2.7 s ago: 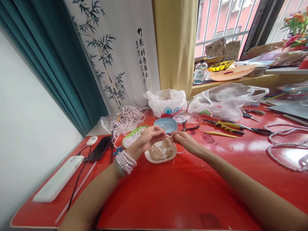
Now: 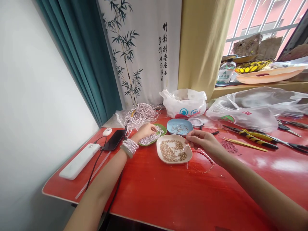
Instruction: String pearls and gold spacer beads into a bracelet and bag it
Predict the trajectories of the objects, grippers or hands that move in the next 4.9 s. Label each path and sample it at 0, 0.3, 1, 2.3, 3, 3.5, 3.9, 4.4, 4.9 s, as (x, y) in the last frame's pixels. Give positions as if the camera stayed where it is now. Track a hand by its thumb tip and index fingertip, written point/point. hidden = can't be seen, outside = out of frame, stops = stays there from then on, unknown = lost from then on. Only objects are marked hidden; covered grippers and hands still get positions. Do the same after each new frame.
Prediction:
pearl and gold bead bracelet strand: (200, 152) (203, 153) (196, 151) (195, 150) (196, 150) (192, 150) (189, 147) (187, 147) (205, 153)
left hand: (158, 129)/(159, 127) (157, 137)/(157, 136) (181, 133)/(181, 131) (179, 132)/(178, 129) (180, 133)/(178, 130) (183, 136)/(181, 131) (184, 134)/(182, 134) (185, 134)/(184, 134) (179, 151)/(181, 149)
right hand: (186, 136)/(188, 140) (187, 137)/(189, 141) (188, 140)/(190, 143) (190, 141)/(191, 145) (190, 141)/(191, 145) (186, 141)/(188, 145) (184, 138)/(186, 141) (185, 139)/(185, 142) (195, 129)/(195, 131)

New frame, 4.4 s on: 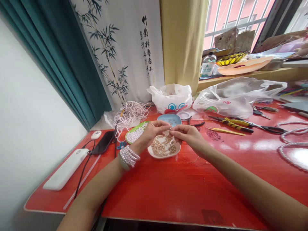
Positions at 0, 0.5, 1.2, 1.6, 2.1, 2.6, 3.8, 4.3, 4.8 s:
pearl and gold bead bracelet strand: (173, 140) (189, 143) (190, 144) (190, 143) (182, 145) hidden hidden (186, 144) (185, 137)
left hand: (170, 127)/(169, 128) (167, 144)/(169, 143) (165, 150)/(167, 150) (168, 143)/(167, 143) (169, 131)/(166, 134) (167, 130)/(165, 132) (168, 129)/(167, 130) (168, 124)/(167, 124) (173, 113)/(178, 116)
right hand: (171, 132)/(171, 135) (179, 122)/(180, 124) (180, 121)/(181, 124) (178, 124)/(179, 129) (172, 137)/(174, 142) (172, 137)/(173, 142) (170, 136)/(172, 141) (170, 132)/(168, 131) (175, 103)/(175, 108)

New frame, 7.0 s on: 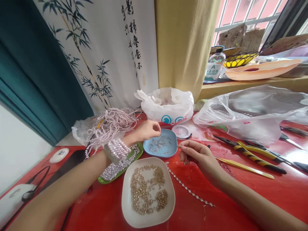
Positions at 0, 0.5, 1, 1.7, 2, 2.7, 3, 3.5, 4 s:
pearl and gold bead bracelet strand: (187, 189) (184, 195) hidden hidden hidden hidden (186, 199) (179, 214) (166, 230)
left hand: (159, 135)/(160, 135) (155, 158)/(153, 154) (145, 150)/(146, 152) (146, 154)/(146, 152) (146, 155)/(146, 151) (146, 154)/(147, 151) (157, 170)/(161, 158) (158, 173)/(156, 175) (156, 173)/(164, 181)
right hand: (180, 146)/(180, 150) (164, 160)/(164, 170) (151, 162)/(149, 171) (150, 165)/(149, 172) (150, 164)/(150, 172) (146, 161)/(148, 168) (150, 156)/(150, 161) (154, 152)/(149, 156) (164, 142)/(159, 153)

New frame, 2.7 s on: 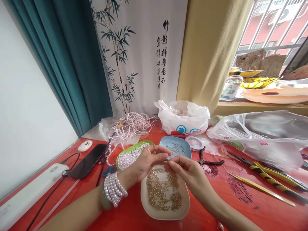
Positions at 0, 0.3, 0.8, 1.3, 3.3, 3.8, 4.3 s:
pearl and gold bead bracelet strand: hidden (205, 197) (202, 205) (193, 211) (190, 197) (194, 200) (208, 212)
left hand: (169, 156)/(168, 153) (178, 171)/(181, 161) (181, 171)/(178, 174) (182, 170)/(187, 178) (141, 149)/(142, 152) (148, 145)/(149, 144) (160, 148)/(160, 148)
right hand: (169, 161)/(169, 168) (175, 156)/(174, 161) (181, 153)/(175, 156) (194, 145)/(187, 154) (193, 143)/(194, 151) (184, 148)/(186, 156) (173, 163)/(178, 170)

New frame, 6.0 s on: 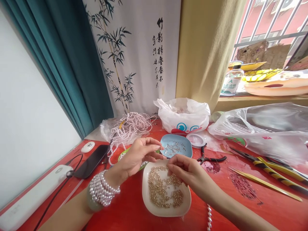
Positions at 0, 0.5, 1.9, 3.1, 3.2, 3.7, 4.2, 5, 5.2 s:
pearl and gold bead bracelet strand: (209, 215) (211, 212) (188, 212) (162, 206) (157, 205) (137, 193) (142, 194) stops
left hand: (161, 146)/(160, 145) (164, 150)/(163, 148) (182, 176)/(181, 175) (180, 180)/(185, 180) (178, 175)/(183, 177) (168, 169)/(169, 173) (169, 166)/(170, 167) stops
right hand: (167, 164)/(169, 171) (169, 160)/(171, 167) (186, 147)/(188, 157) (206, 139)/(201, 147) (205, 141)/(198, 146) (188, 159)/(183, 162) (190, 161)/(188, 168) (188, 164)/(187, 172) (190, 163)/(188, 168)

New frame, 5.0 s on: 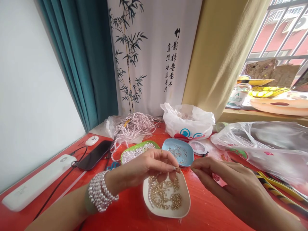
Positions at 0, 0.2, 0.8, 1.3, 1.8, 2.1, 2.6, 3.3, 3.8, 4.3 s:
pearl and gold bead bracelet strand: (150, 189) (150, 189) (150, 190) (149, 189) (151, 185) (156, 173) (161, 164) (164, 165) stops
left hand: (177, 169)/(177, 169) (176, 169)/(176, 169) (176, 169)/(176, 169) (177, 168)/(177, 169) (178, 165)/(177, 163) (179, 165)/(176, 163) (180, 165)/(176, 164) (181, 170)/(177, 165) (183, 174)/(174, 169) (183, 175)/(172, 168)
right hand: (195, 168)/(193, 176) (196, 168)/(194, 172) (197, 167)/(196, 175) (194, 168)/(191, 175) (192, 169)/(190, 174) (190, 168)/(186, 174) (188, 169)/(185, 175) (187, 168)/(186, 176) (181, 167)/(184, 176) (182, 165)/(182, 175)

